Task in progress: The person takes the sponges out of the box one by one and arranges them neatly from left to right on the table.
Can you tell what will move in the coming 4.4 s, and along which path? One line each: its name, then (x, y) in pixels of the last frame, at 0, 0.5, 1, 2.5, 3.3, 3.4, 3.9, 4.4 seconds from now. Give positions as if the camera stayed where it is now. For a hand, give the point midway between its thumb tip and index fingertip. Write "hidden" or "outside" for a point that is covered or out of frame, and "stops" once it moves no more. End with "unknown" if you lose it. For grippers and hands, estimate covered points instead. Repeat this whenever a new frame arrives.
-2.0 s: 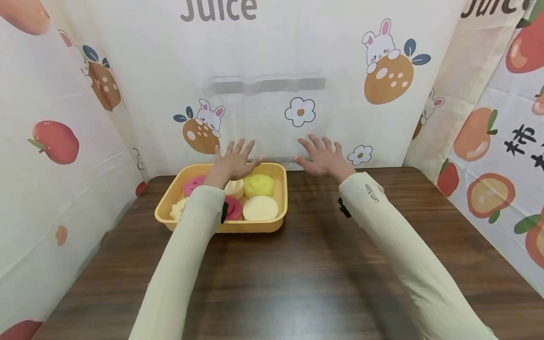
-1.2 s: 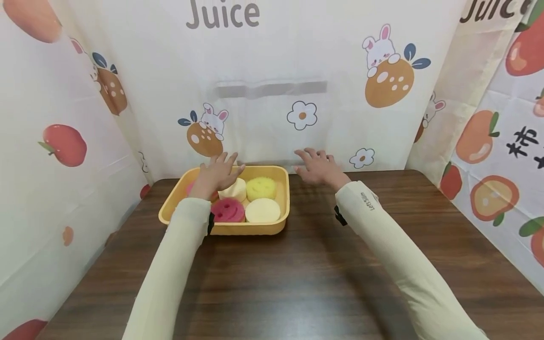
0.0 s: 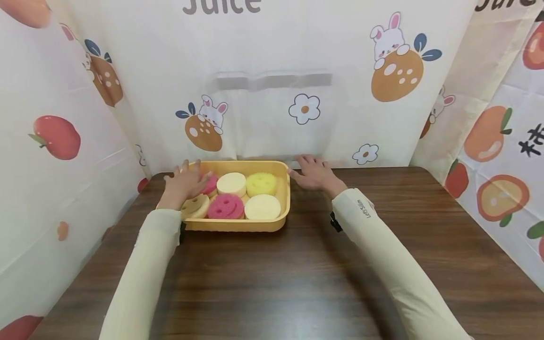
left hand: (204, 167) (191, 173) (179, 177) (176, 181) stops
right hand: (291, 164) (284, 165) (280, 165) (265, 168) (258, 174) stops

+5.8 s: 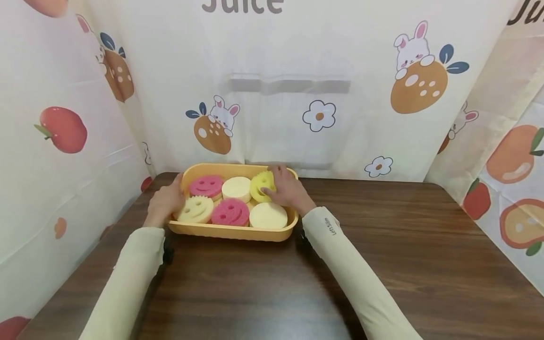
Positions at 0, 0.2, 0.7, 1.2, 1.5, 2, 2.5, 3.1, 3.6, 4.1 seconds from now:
yellow smiley sponge: (264, 186) (264, 185) (264, 183) (266, 176) (279, 163) (308, 160) (318, 163) (322, 170) (323, 175) (319, 177)
right hand: (265, 179) (264, 178) (268, 172) (272, 166) (289, 154) (321, 148) (331, 152) (335, 159) (336, 164) (331, 167)

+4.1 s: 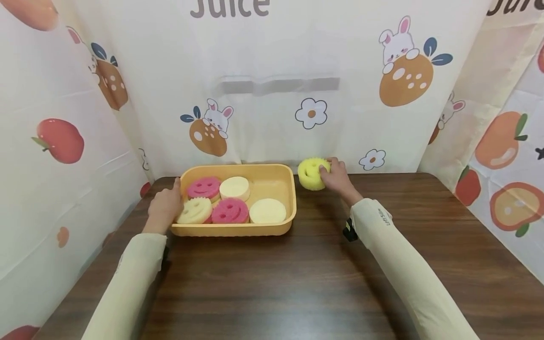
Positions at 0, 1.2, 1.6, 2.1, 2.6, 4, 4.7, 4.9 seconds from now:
yellow smiley sponge: (314, 174) (311, 183) (312, 184) stops
right hand: (325, 163) (323, 171) (323, 173) (323, 175) (323, 176) (325, 174) (321, 164) (317, 163)

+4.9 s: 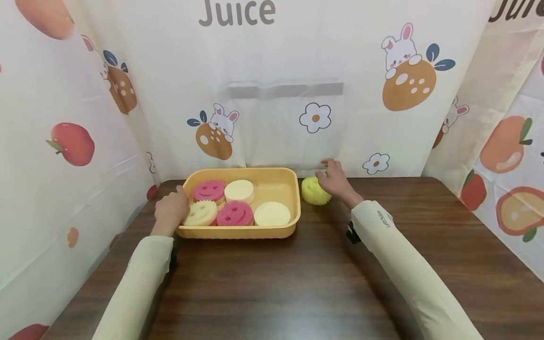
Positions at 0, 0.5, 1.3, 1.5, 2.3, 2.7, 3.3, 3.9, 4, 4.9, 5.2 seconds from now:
right hand: (320, 166) (314, 163) (304, 164) (301, 164) (284, 169) (277, 173) (270, 180) (265, 187) (264, 188) (260, 202) (260, 205)

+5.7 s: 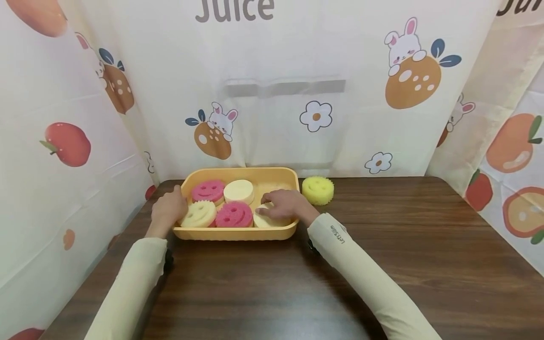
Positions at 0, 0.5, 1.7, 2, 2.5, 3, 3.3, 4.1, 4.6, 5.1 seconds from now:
plain round cream sponge: (272, 216) (271, 216) (270, 216) (270, 216) (271, 215) (273, 216) (272, 215) (270, 213) (273, 206) (277, 197)
right hand: (259, 208) (259, 209) (260, 209) (259, 208) (261, 207) (264, 206) (264, 206) (264, 202) (270, 192) (278, 181)

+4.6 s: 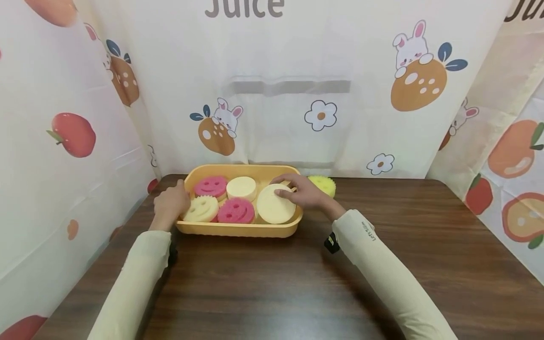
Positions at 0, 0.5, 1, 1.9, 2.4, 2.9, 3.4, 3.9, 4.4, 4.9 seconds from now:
plain round cream sponge: (276, 204) (281, 194) (292, 188) (322, 178) (336, 173) (347, 173) (349, 173) (353, 176) (355, 180) (355, 186)
right hand: (273, 189) (282, 179) (294, 172) (333, 162) (351, 161) (362, 161) (366, 163) (370, 167) (373, 172) (373, 178)

